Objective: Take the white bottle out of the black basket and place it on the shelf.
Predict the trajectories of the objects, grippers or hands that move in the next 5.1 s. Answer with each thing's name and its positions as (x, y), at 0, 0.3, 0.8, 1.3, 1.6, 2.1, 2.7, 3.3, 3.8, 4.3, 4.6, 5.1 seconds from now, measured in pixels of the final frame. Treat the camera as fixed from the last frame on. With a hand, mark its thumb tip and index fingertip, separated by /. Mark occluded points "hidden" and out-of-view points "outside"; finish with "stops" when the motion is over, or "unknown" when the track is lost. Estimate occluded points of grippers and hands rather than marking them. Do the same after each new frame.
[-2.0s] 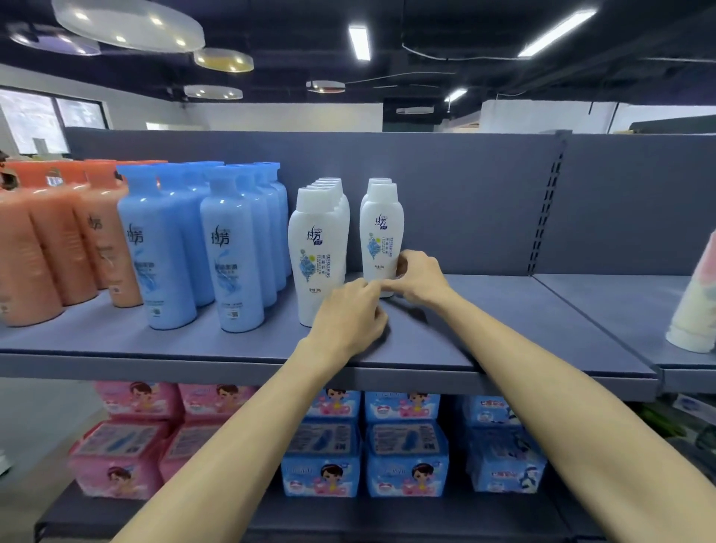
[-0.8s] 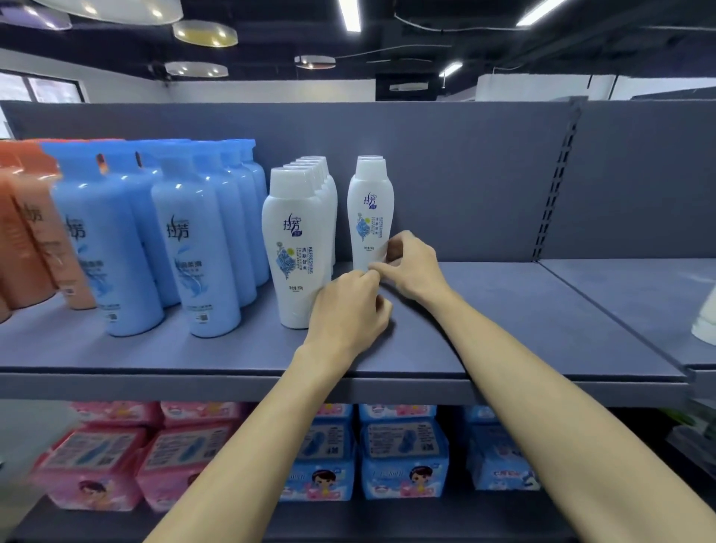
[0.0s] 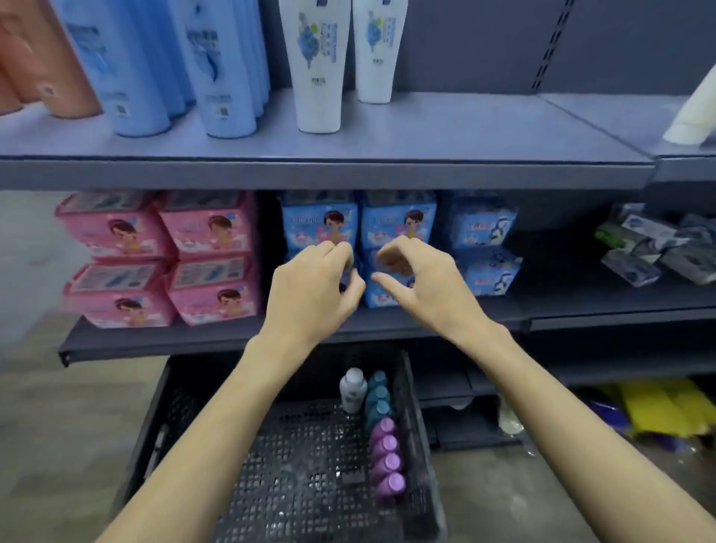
white shampoo bottle: (352, 391) (352, 391) (352, 391) (350, 386) (348, 385) (342, 373) (333, 295) (377, 103) outside (408, 31) (406, 25) (392, 19)
left hand: (355, 272)/(344, 272) (334, 370)/(327, 367) (328, 402)/(324, 401) (331, 404)/(326, 403) (334, 407)/(330, 404) (320, 394)/(316, 390) (320, 319)/(318, 307) (354, 153)/(340, 143) (371, 51)/(375, 13) (368, 89)/(364, 66) (371, 93)/(370, 66) (382, 103)/(374, 86)
right hand: (374, 276)/(382, 260) (370, 372)/(375, 360) (359, 399)/(369, 385) (350, 394)/(364, 378) (346, 393)/(359, 384) (341, 385)/(354, 366) (339, 296)/(360, 276) (388, 67)/(410, 49) outside (389, 104)/(413, 64) (389, 120)/(409, 93) (380, 103)/(393, 95)

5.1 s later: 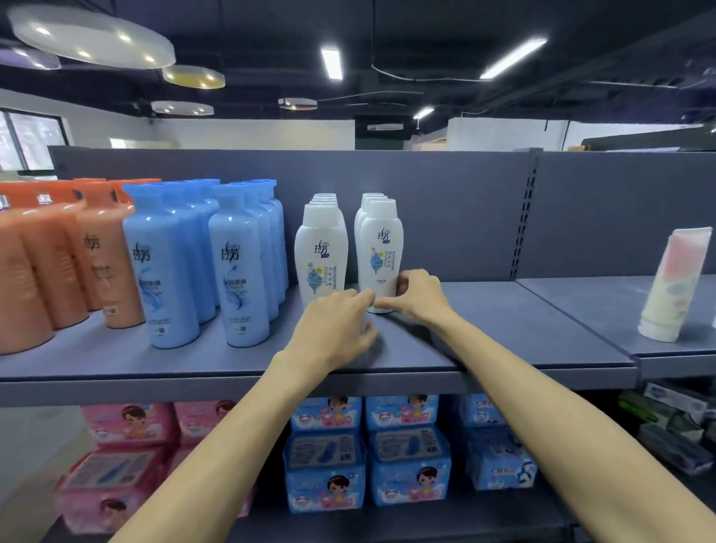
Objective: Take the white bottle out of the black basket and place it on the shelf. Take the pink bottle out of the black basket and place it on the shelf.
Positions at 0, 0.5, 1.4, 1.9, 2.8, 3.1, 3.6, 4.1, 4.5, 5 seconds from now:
pink bottle: outside outside outside outside outside outside outside outside (381, 520) (440, 342)
left hand: (374, 318)/(367, 304) (378, 317)/(371, 303) (394, 450)/(384, 436) outside outside outside outside outside (343, 522)/(335, 514) (387, 348)/(376, 352)
right hand: (375, 305)/(387, 297) (369, 303)/(387, 298) (415, 455)/(417, 424) outside outside outside outside outside (385, 494)/(391, 456) (439, 297)/(439, 272)

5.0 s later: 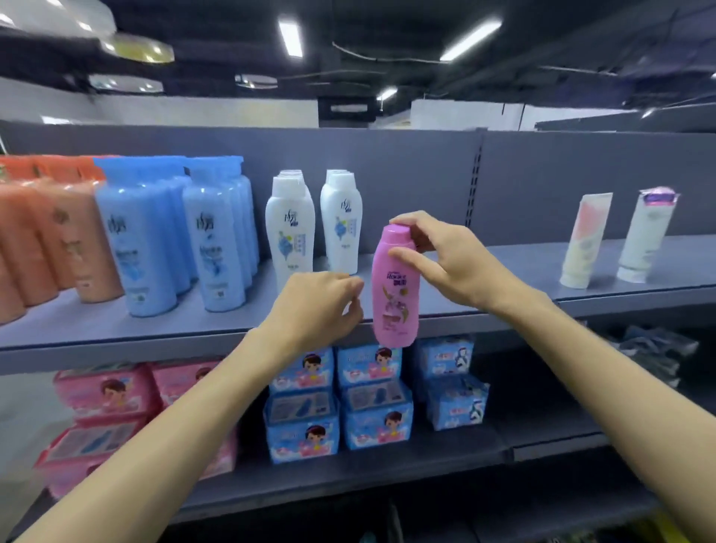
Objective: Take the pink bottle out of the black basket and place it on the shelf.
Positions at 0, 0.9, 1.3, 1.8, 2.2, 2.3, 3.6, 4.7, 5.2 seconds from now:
pink bottle: (395, 287) (402, 250) (388, 231) (375, 221) (371, 218) (371, 218) (375, 223) stops
left hand: (353, 299)/(343, 303) (372, 275)/(363, 277) (376, 261)/(369, 258) (375, 259)/(369, 259) (373, 256)/(368, 258) (372, 255)/(366, 257) (351, 295)/(340, 290) outside outside
right hand: (393, 250)/(393, 230) (402, 287)/(404, 261) (392, 264)/(395, 246) (379, 250)/(386, 237) (371, 247)/(383, 236) (371, 247)/(384, 236) (382, 291)/(382, 279) outside outside

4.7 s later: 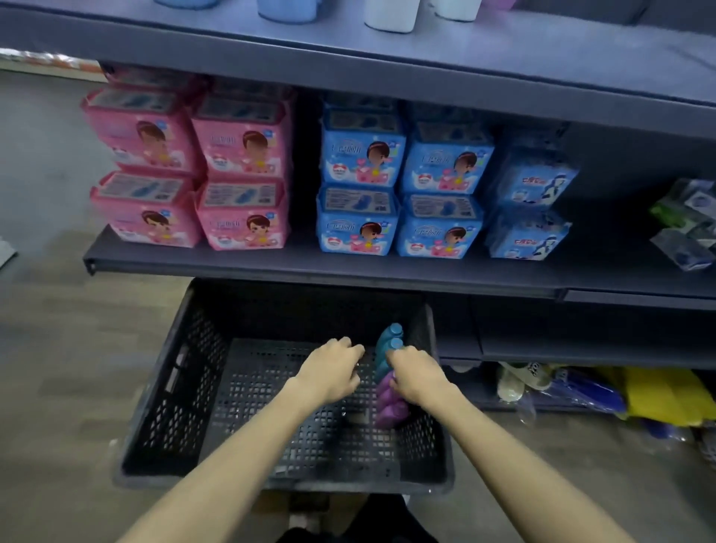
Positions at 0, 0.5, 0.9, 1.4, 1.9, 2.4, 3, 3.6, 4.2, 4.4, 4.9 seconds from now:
pink bottle: (392, 415) (392, 415) (384, 408) (375, 413) (376, 412) (401, 348) (588, 68) outside outside outside outside
left hand: (354, 370)/(353, 357) (356, 397)/(355, 382) (363, 399)/(359, 386) (357, 424)/(356, 412) (349, 432)/(345, 424) (367, 361)/(363, 348) (503, 118)/(501, 108) outside outside outside outside
right hand: (398, 374)/(394, 362) (404, 398)/(398, 393) (404, 402)/(395, 402) (388, 411)/(382, 412) (393, 412)/(384, 407) (401, 354)/(410, 337) (579, 64)/(595, 38) outside (559, 21)/outside (545, 15)/outside outside

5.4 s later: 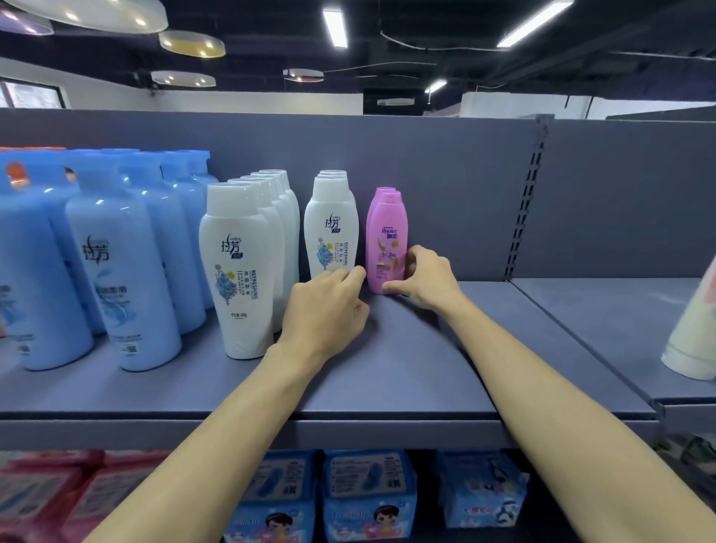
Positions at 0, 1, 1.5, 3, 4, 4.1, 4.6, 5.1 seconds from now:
left hand: (349, 300)/(348, 295) (337, 325)/(326, 314) (256, 541)/(252, 527) outside outside outside outside outside
right hand: (383, 291)/(399, 267) (361, 343)/(374, 327) outside/(311, 521) outside outside outside outside outside

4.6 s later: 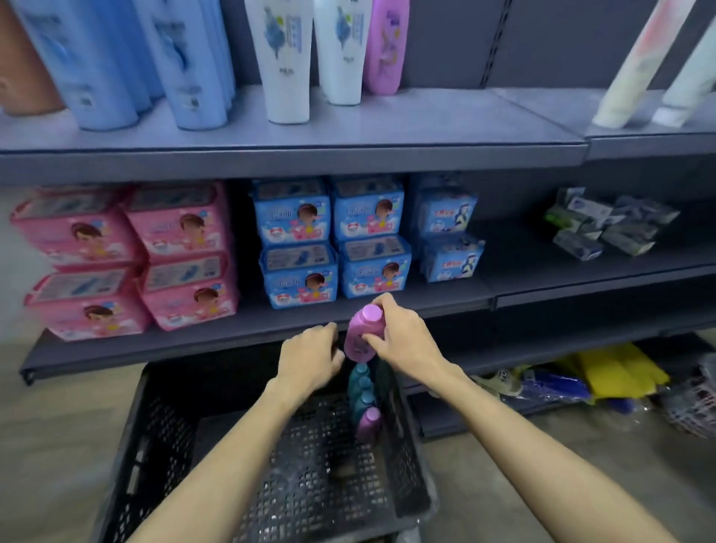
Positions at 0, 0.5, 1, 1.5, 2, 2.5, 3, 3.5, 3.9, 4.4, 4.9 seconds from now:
pink bottle: (362, 333) (364, 267) (402, 83) outside outside outside outside outside outside (417, 2) (419, 4)
left hand: (340, 349)/(332, 339) (339, 274)/(333, 262) (368, 149)/(358, 134) (395, 65)/(376, 53) (384, 84)/(374, 71) (391, 89)/(381, 76) (399, 83)/(387, 73) (388, 86)/(377, 74) (378, 82)/(378, 68) (378, 87)/(374, 78) (379, 89)/(375, 80)
right hand: (365, 336)/(375, 311) (367, 259)/(380, 235) (398, 105)/(411, 71) (420, 15)/outside (397, 133)/(409, 80) (407, 125)/(418, 79) (412, 110)/(424, 72) (405, 101)/(414, 69) (393, 89)/(407, 65) (386, 85)/(404, 68) (384, 87)/(401, 75)

